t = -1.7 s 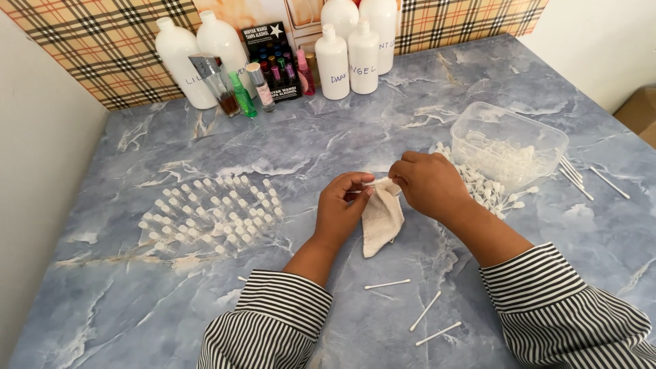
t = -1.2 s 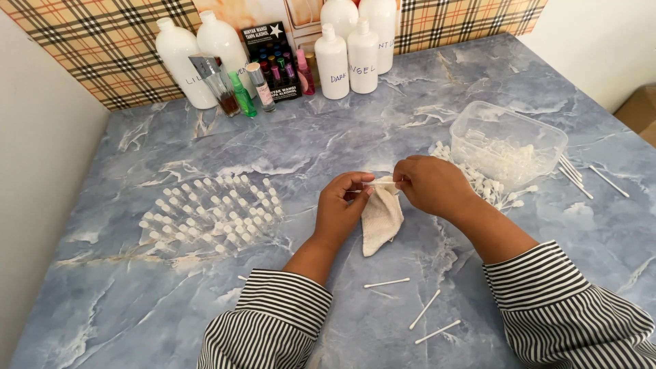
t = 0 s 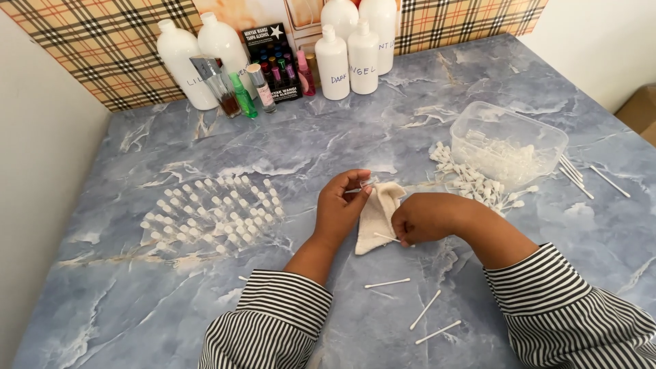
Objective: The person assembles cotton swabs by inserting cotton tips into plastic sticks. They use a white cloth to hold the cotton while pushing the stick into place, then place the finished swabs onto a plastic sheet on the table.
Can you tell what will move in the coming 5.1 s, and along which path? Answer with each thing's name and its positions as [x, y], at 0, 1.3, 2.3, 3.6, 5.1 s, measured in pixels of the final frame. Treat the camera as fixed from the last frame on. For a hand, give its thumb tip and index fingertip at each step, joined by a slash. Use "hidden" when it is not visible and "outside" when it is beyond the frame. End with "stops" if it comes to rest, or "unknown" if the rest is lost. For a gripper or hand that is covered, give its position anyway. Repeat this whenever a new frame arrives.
white cloth: [377, 217] [390, 246] stops
white cotton swab: [392, 239] [393, 276] stops
left hand: [371, 188]/[368, 173] [374, 195]/[374, 182] [372, 201]/[374, 182] [371, 200]/[370, 172] [429, 202]/[431, 175]
right hand: [405, 243]/[405, 241] [381, 196]/[377, 185] [383, 195]/[381, 191] [389, 193]/[387, 187] [465, 180]/[463, 174]

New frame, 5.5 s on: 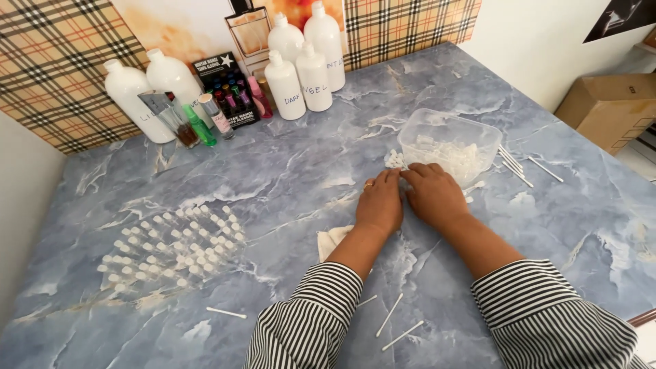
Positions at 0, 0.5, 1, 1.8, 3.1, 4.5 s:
white cloth: [333, 244] [333, 244] [333, 244] [333, 244] [333, 244] [322, 270]
small white spray nozzle with thin tube: hidden hidden hidden [386, 188] [326, 229] [335, 225]
left hand: [399, 196]/[396, 170] [401, 194]/[398, 179] [400, 195]/[399, 180] [385, 192]/[389, 177] [323, 220]/[322, 217] [333, 228]/[331, 216]
right hand: [409, 189]/[405, 174] [409, 185]/[405, 185] [408, 183]/[406, 182] [393, 189]/[387, 186] [335, 240]/[330, 239] [346, 215]/[345, 221]

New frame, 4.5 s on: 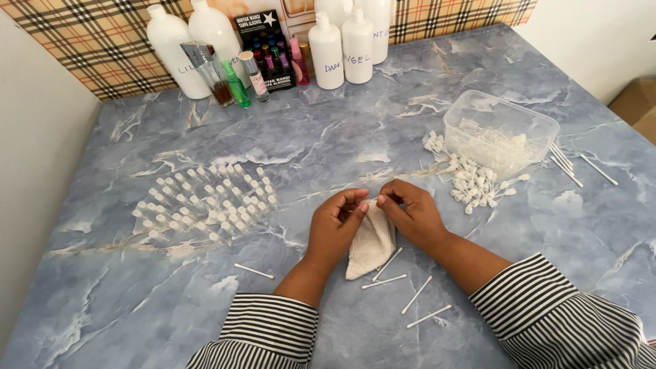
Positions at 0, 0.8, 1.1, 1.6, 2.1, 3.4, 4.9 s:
white cotton swab: [387, 264] [387, 264] [387, 264] [387, 268] [389, 263] [365, 196] [362, 198]
small white spray nozzle with thin tube: [369, 202] [369, 206] [365, 203] [362, 202] [361, 201] [340, 183] [345, 189]
left hand: [368, 204]/[367, 192] [374, 212]/[374, 201] [366, 204]/[369, 195] [363, 202]/[365, 194] [363, 202]/[366, 195] [341, 186]/[343, 180] [343, 188]/[346, 184]
right hand: [381, 193]/[379, 199] [374, 201]/[373, 206] [374, 223]/[378, 222] [388, 273]/[386, 262] [403, 258]/[389, 260] [365, 199]/[364, 193] [367, 201]/[364, 197]

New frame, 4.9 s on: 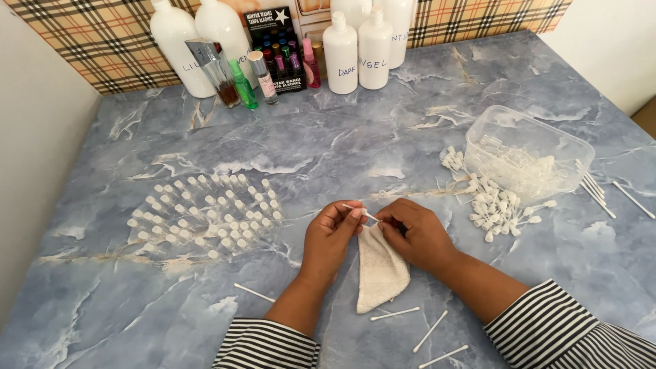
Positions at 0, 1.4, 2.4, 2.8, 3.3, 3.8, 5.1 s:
white cloth: [380, 269] [381, 267] [387, 242] [386, 258] [389, 260] [390, 261] [398, 252]
white cotton swab: [374, 217] [377, 216] [364, 248] stops
small white spray nozzle with thin tube: [358, 210] [358, 209] [367, 214] [369, 220] [372, 223] stops
left hand: [356, 210]/[359, 204] [356, 211]/[364, 200] [367, 216]/[374, 208] [378, 231]/[374, 239] [377, 233]/[371, 229] stops
right hand: [381, 223]/[378, 219] [382, 222]/[381, 217] [399, 213]/[398, 209] [378, 229]/[374, 222] [381, 227]/[376, 221] [379, 227]/[376, 222] [389, 219]/[385, 212]

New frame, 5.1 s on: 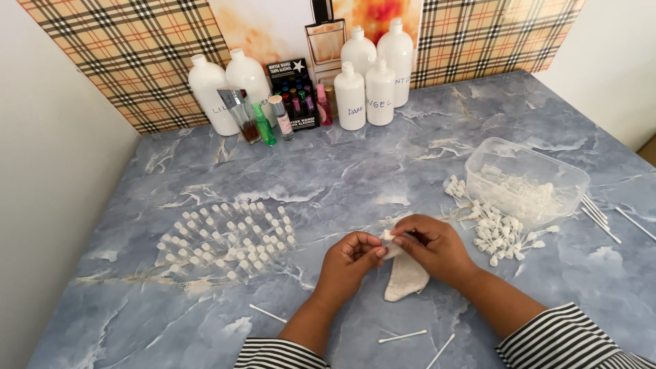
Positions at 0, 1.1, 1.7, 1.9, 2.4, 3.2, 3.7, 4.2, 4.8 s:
small clear vial: hidden hidden hidden hidden hidden [394, 228] [395, 232] [394, 231] [383, 216]
small white spray nozzle with thin tube: [383, 240] [377, 237] [388, 248] [393, 242] [403, 211] [398, 219] [394, 225] [395, 221] [387, 209]
left hand: [383, 251]/[380, 245] [377, 243]/[375, 235] [388, 254]/[383, 238] [388, 253]/[384, 233] [390, 235]/[387, 209] [394, 235]/[394, 221] [394, 237]/[393, 223] [395, 238]/[394, 224] [386, 219]/[385, 205]
right hand: [396, 239]/[392, 233] [396, 246]/[395, 241] [387, 255]/[388, 246] [397, 237]/[396, 231] [410, 210]/[404, 207] [405, 213]/[400, 213] [399, 222]/[394, 222] [398, 226]/[394, 228] [392, 226]/[392, 197]

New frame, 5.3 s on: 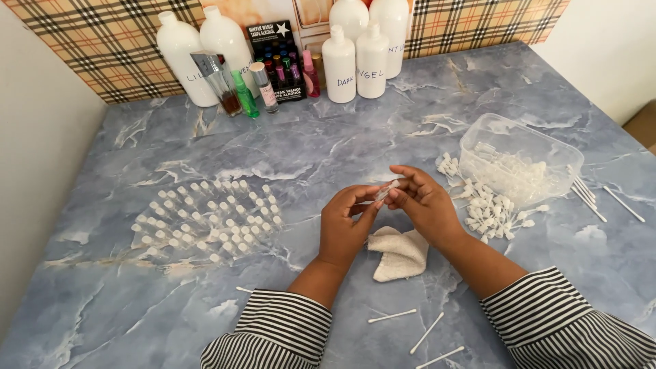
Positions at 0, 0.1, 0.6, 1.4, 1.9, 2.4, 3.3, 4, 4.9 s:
small clear vial: [381, 195] [383, 194] [379, 193] [379, 195] [377, 200] [363, 197] [164, 248] [181, 262] [179, 262]
small white spray nozzle with thin tube: [394, 184] [393, 186] [378, 182] [382, 185] [386, 195] [370, 189] [165, 241] [185, 254] hidden
left hand: [381, 201]/[377, 188] [379, 201]/[375, 187] [381, 202]/[374, 185] [380, 202]/[377, 187] [380, 201]/[376, 190] [361, 202]/[361, 195] [168, 254]/[155, 243] [175, 270]/[174, 262] [173, 270]/[172, 260]
right hand: [392, 191]/[392, 168] [391, 195]/[395, 169] [387, 199]/[385, 181] [386, 199]/[383, 186] [379, 205]/[380, 189] [375, 197]/[373, 178] [167, 244]/[157, 241] [192, 255]/[183, 252] [195, 256]/[183, 251]

